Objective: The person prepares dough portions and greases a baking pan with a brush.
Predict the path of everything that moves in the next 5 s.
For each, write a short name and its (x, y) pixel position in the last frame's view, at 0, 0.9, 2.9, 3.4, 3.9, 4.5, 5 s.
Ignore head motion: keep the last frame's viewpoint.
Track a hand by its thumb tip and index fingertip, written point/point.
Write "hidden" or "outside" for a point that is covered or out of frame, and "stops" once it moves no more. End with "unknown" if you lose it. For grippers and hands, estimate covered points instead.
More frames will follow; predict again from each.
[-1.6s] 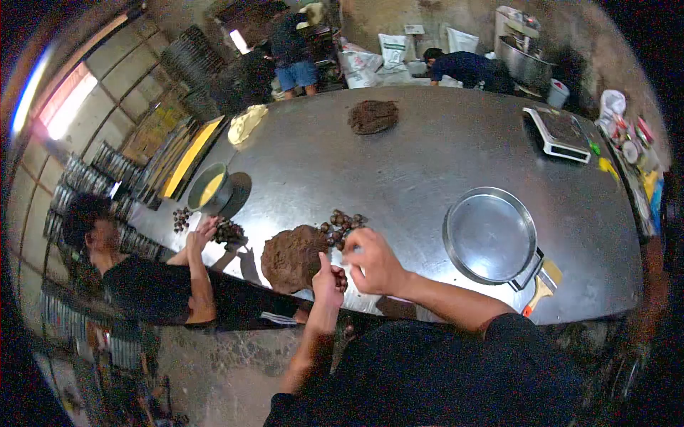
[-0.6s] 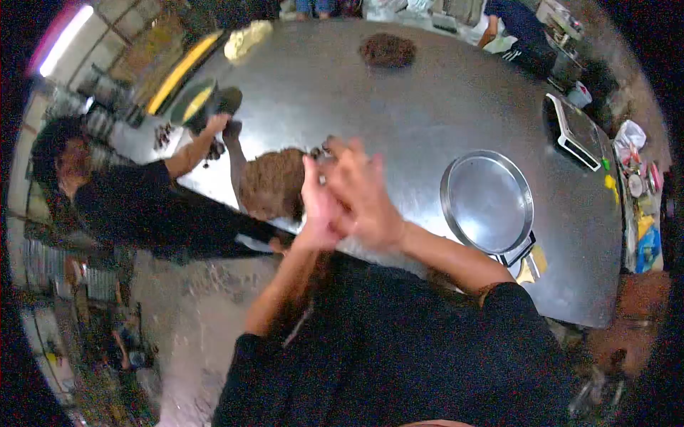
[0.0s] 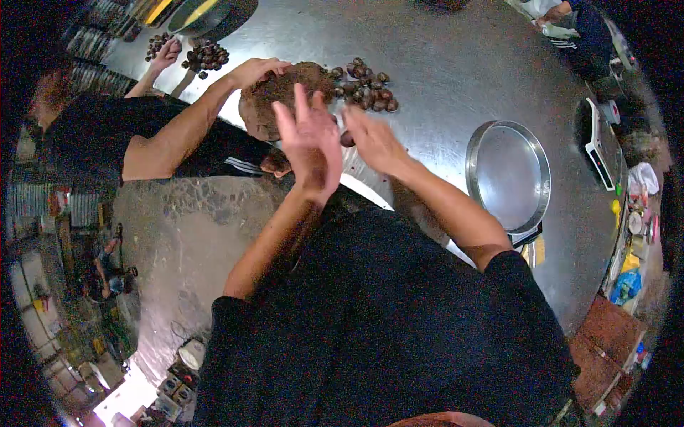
left hand: (273, 106)/(308, 83) (254, 232)/(265, 225) (396, 118)/(394, 111) (390, 92)/(421, 86) (354, 93)/(392, 86) (339, 109)/(387, 73) (342, 93)/(379, 78)
right hand: (345, 119)/(346, 104) (310, 97)/(311, 81) (442, 93)/(441, 67) (403, 123)/(422, 63) (359, 192)/(364, 123) (353, 206)/(353, 134) (371, 137)/(383, 78)

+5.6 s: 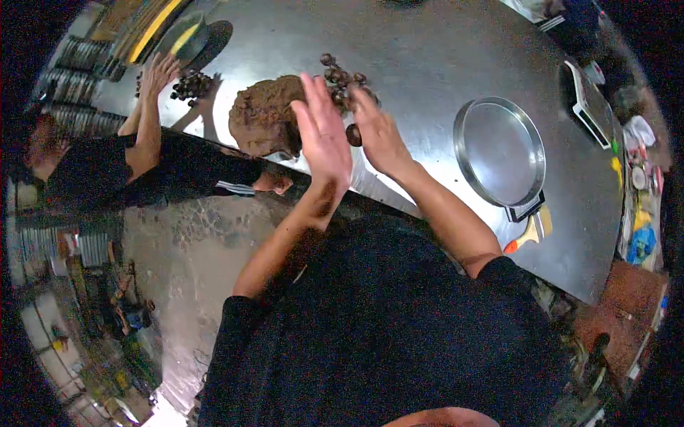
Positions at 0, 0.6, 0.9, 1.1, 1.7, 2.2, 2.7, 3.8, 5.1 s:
small brown dough ball: (354, 135) (394, 79) stops
small brown dough ball: hidden hidden hidden hidden (307, 87) (333, 134) (375, 122) (375, 152) (365, 120)
left hand: (291, 105)/(308, 76) (267, 220)/(264, 214) (287, 292)/(285, 290) (291, 300)/(290, 296) (259, 204)/(266, 197) (317, 107)/(344, 110) (349, 85)/(400, 85) (328, 100)/(382, 94) (263, 147)/(289, 132)
right hand: (350, 124)/(345, 101) (367, 96)/(367, 79) (291, 104)/(288, 89) (286, 109)/(287, 102) (307, 85)/(303, 79) (351, 112)/(346, 93) (354, 110)/(352, 57) (349, 130)/(350, 76) (362, 114)/(355, 115)

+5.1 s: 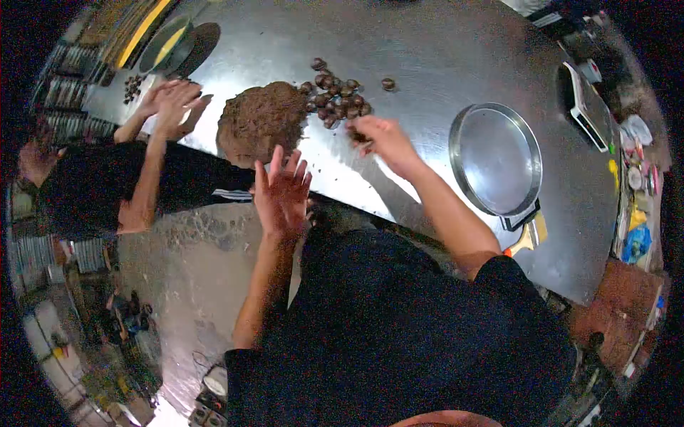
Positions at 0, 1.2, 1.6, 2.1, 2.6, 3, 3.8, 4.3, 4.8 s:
small brown dough ball: hidden hidden (440, 141) (378, 155) (379, 145) (380, 135) (333, 138) (333, 138) hidden
left hand: (251, 167)/(279, 149) (365, 163)/(365, 145) (375, 149)/(377, 140) (374, 113)/(405, 134) (334, 111)/(386, 102) (353, 105)/(403, 101) (320, 177)/(308, 154) (286, 300)/(290, 301) (274, 277)/(278, 274)
right hand: (353, 128)/(347, 129) (381, 177)/(373, 152) (458, 165)/(451, 151) (414, 170)/(416, 148) (351, 193)/(331, 129) (361, 147)/(358, 90) (368, 132)/(359, 124) (301, 100)/(290, 87) (275, 122)/(270, 119)

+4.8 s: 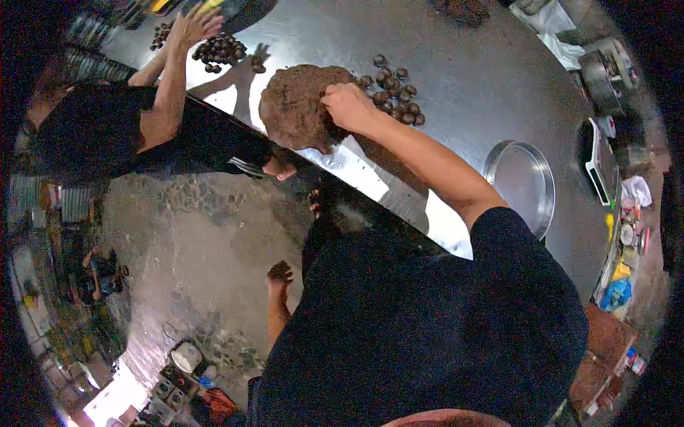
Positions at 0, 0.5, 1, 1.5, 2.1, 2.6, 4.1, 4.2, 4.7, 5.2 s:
small brown dough ball: hidden (340, 110) (354, 144) hidden hidden (395, 160) (386, 137) stops
left hand: (280, 265)/(284, 263) (290, 214)/(300, 212) (331, 115)/(363, 131) (442, 134)/(466, 124) (408, 129)/(434, 117) (360, 134)/(378, 108) (283, 225)/(289, 221) (286, 214)/(295, 207) (295, 160)/(317, 176) (248, 183)/(270, 183)
right hand: (334, 107)/(328, 103) (348, 117)/(346, 110) (404, 173)/(391, 147) (436, 206)/(453, 149) (422, 227)/(424, 166) (415, 165)/(407, 143) (336, 160)/(336, 154) (347, 155)/(345, 147) (348, 171)/(336, 161) (304, 136)/(300, 132)

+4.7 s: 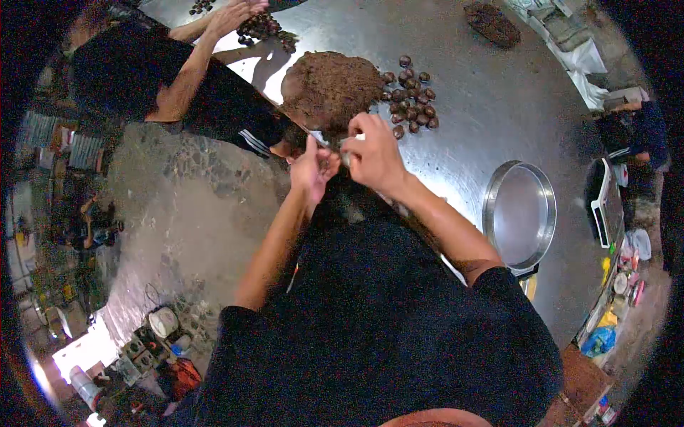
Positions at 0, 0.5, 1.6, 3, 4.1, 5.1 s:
small brown dough ball: (344, 156) hidden hidden hidden (444, 112) hidden
left hand: (306, 135)/(324, 154) (257, 151)/(278, 155) (377, 153)/(388, 143) (423, 112)/(454, 115) (277, 253)/(276, 258) (272, 246)/(275, 246)
right hand: (353, 151)/(344, 138) (319, 115)/(316, 111) (414, 180)/(437, 117) (437, 190)/(442, 141) (441, 122)/(448, 109) (357, 72)/(356, 65)

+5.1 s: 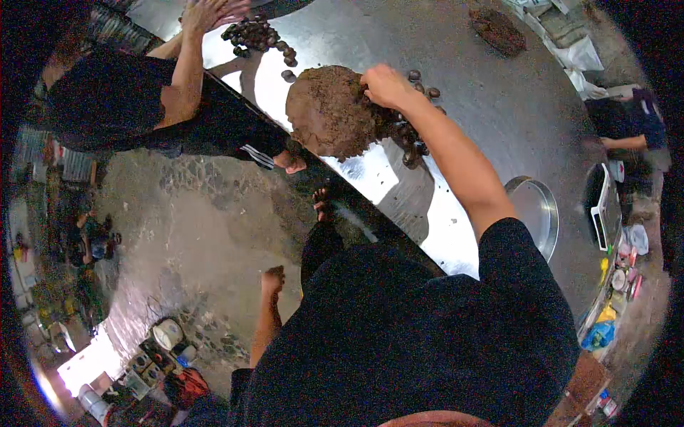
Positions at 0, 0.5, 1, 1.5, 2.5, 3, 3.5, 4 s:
small brown dough ball: hidden (380, 147) (469, 200) hidden hidden hidden hidden hidden
small brown dough ball: hidden hidden hidden hidden (386, 102) (423, 185) hidden hidden
left hand: (280, 266)/(283, 265) (349, 117)/(396, 130) (456, 163)/(477, 158) (428, 163)/(450, 152) (326, 176)/(342, 178) (422, 139)/(434, 154) (509, 163)/(527, 167) (488, 180)/(495, 163)
right hand: (368, 92)/(366, 82) (405, 172)/(392, 143) (478, 219)/(497, 181) (419, 225)/(417, 174) (386, 107)/(386, 97) (475, 197)/(478, 177) (507, 212)/(553, 168) (460, 243)/(490, 200)

